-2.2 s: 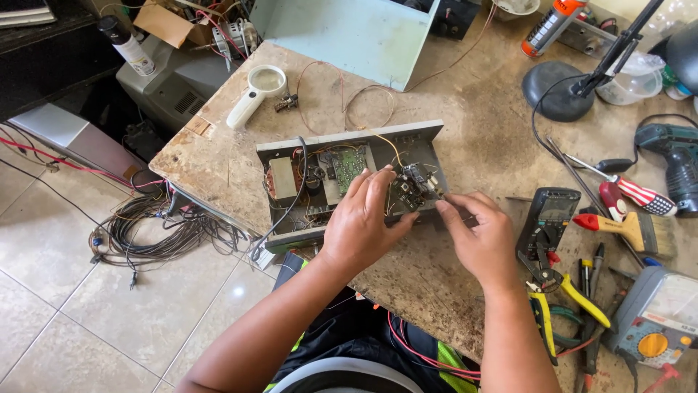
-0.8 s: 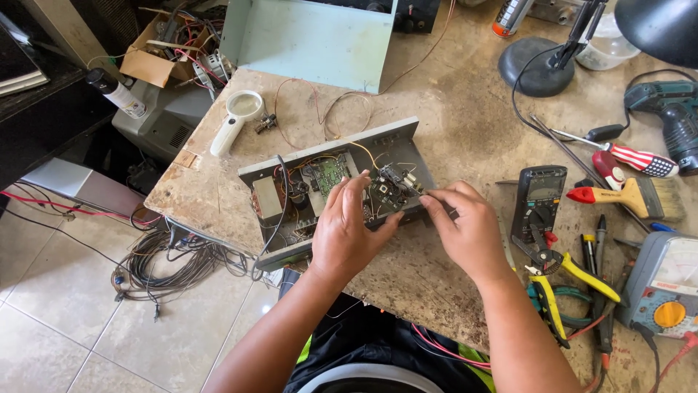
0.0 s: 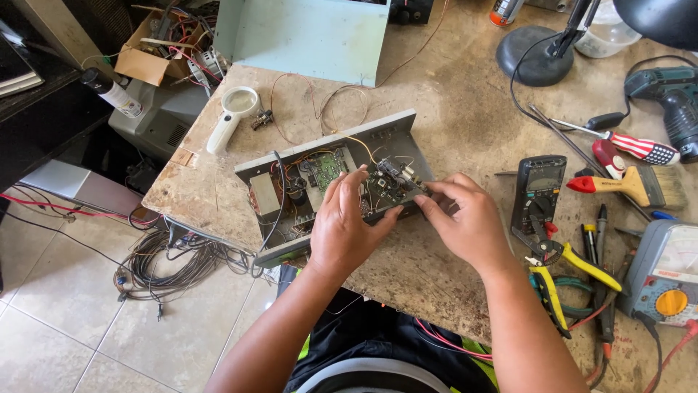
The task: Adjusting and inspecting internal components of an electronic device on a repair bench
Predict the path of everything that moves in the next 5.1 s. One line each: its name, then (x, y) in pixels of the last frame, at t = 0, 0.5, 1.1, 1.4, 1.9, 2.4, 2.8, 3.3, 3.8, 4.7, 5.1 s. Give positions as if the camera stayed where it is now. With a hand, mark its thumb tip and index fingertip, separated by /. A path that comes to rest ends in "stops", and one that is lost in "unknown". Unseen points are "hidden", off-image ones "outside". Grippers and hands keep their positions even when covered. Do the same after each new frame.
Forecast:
left hand: (398, 209)/(366, 175) (396, 208)/(365, 175) (397, 209)/(365, 176) (396, 208)/(365, 175) (396, 207)/(365, 175) (396, 208)/(365, 176) (396, 208)/(366, 177) (399, 209)/(368, 167) (392, 202)/(377, 154) (394, 203)/(375, 162) (394, 203)/(367, 173)
right hand: (417, 198)/(424, 183) (426, 195)/(423, 190) (423, 197)/(429, 190) (424, 194)/(427, 191) (422, 194)/(426, 190) (423, 195)/(428, 191) (424, 193)/(426, 187) (435, 190)/(423, 191) (422, 196)/(419, 193) stops

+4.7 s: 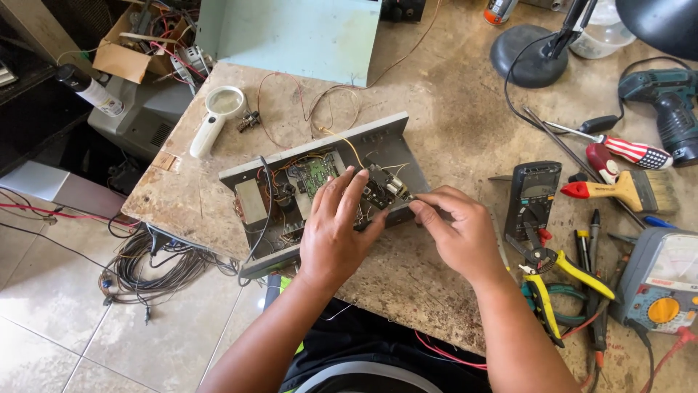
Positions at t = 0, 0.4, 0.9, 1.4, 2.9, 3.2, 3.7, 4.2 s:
left hand: (384, 211)/(364, 170) (384, 211)/(356, 182) stops

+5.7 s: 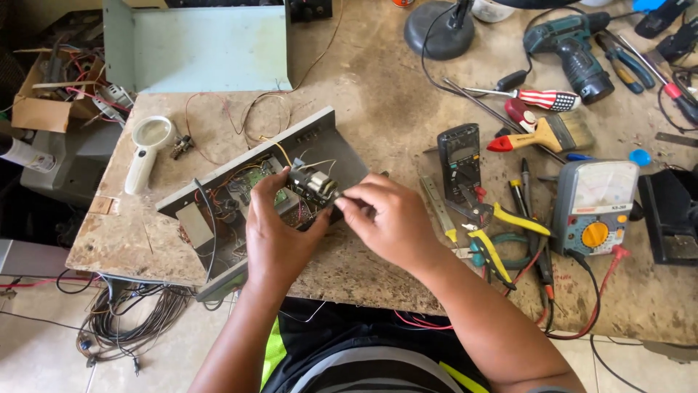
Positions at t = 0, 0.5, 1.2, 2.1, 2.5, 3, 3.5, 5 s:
small circuit board with potentiometer and yellow wire: (313, 187) (295, 199) stops
white glue bottle with yellow tip: (437, 206) (437, 206) (437, 206) (390, 147) (319, 132) (312, 146) (308, 153) (305, 168)
left hand: (324, 212)/(278, 175) (317, 217)/(262, 176) (306, 216)/(263, 172) (299, 217)/(259, 170) (300, 218)/(260, 171) (297, 218)/(264, 168) stops
right hand: (344, 201)/(341, 198) (401, 230)/(399, 216) (462, 229)/(456, 220) (373, 184)/(416, 100) (308, 163)/(354, 80) (303, 174)/(342, 110) (305, 177)/(332, 121) (318, 174)/(334, 145)

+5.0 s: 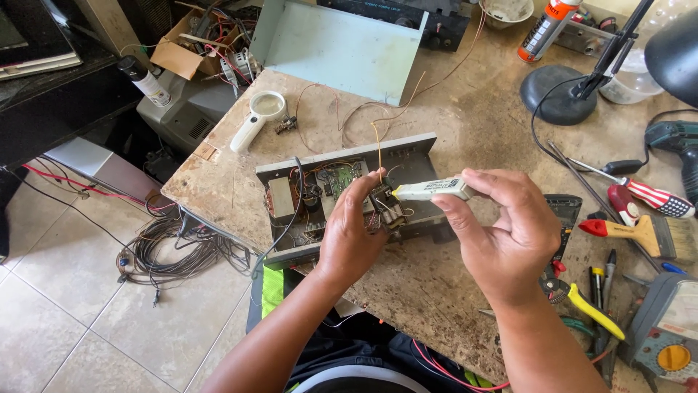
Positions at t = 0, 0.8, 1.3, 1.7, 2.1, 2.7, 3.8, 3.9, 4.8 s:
right hand: (438, 199)/(469, 179) (445, 196)/(468, 176) (443, 198)/(461, 175) (453, 196)/(446, 181) (459, 195)/(451, 193) (440, 205)/(460, 177) (438, 198)/(468, 175) (439, 199)/(474, 179) (439, 200)/(460, 172)

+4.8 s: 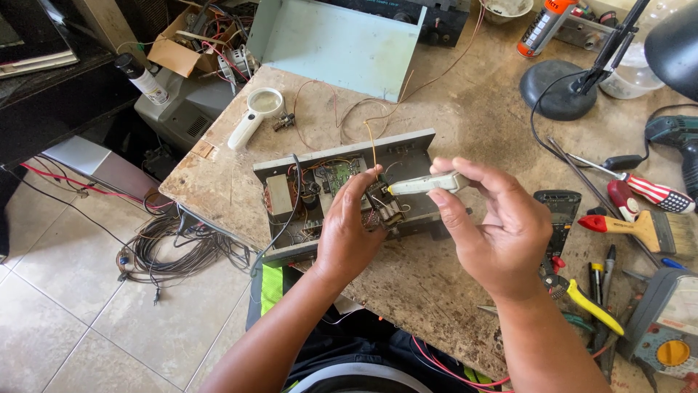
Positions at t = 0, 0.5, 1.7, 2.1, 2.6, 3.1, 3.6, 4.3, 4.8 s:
white glue bottle with yellow tip: (428, 183) (429, 181) (429, 189) (418, 185) (422, 183) (500, 171) outside (625, 157) (616, 161)
right hand: (435, 196)/(456, 168) (439, 191)/(455, 162) (432, 203)/(459, 164) (422, 203)/(447, 167) (424, 199)/(449, 166) (502, 179)/(552, 139) outside (630, 173)/(623, 168) (632, 169)/(605, 151)

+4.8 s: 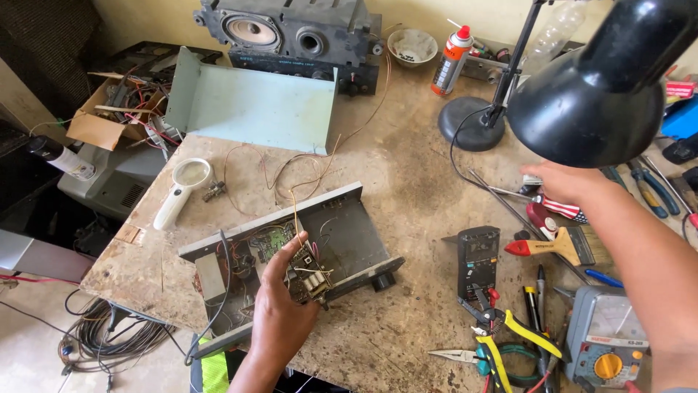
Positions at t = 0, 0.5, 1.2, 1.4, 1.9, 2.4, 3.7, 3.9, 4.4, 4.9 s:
white glue bottle with yellow tip: (531, 181) (522, 167) (511, 149) (510, 167) (495, 191) (503, 188) (391, 342) (381, 343) (340, 326) (357, 309)
black desk lamp: (586, 107) (586, 107) (494, 83) (453, 65) (486, 112) (493, 114) (357, 127) stops
left hand: (302, 300)/(287, 247) (296, 302)/(293, 242) (301, 294)/(294, 244) (298, 294)/(293, 244) (300, 298)/(282, 242) (299, 295)/(280, 235) (300, 295)/(285, 240) (300, 296)/(284, 239) (327, 293)/(281, 243) (328, 289)/(283, 242)
right hand: (544, 188)/(521, 173) (521, 150)/(513, 135) (501, 104)/(494, 115) (502, 100)/(498, 121) (487, 180)/(465, 158) (533, 162)/(531, 154) (362, 345)/(355, 323) (352, 344)/(344, 321) (313, 333)/(309, 279) (328, 303)/(328, 272)

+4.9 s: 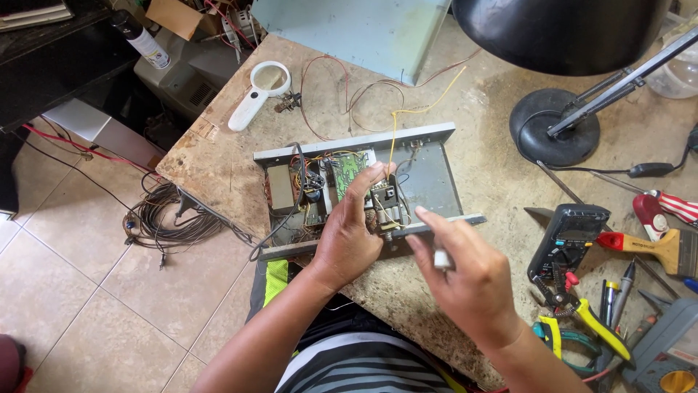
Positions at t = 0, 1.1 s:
white glue bottle with yellow tip: (443, 259) (439, 185)
left hand: (400, 231)/(376, 169) (366, 232)/(380, 165)
right hand: (410, 245)/(418, 213) (401, 197)/(404, 184)

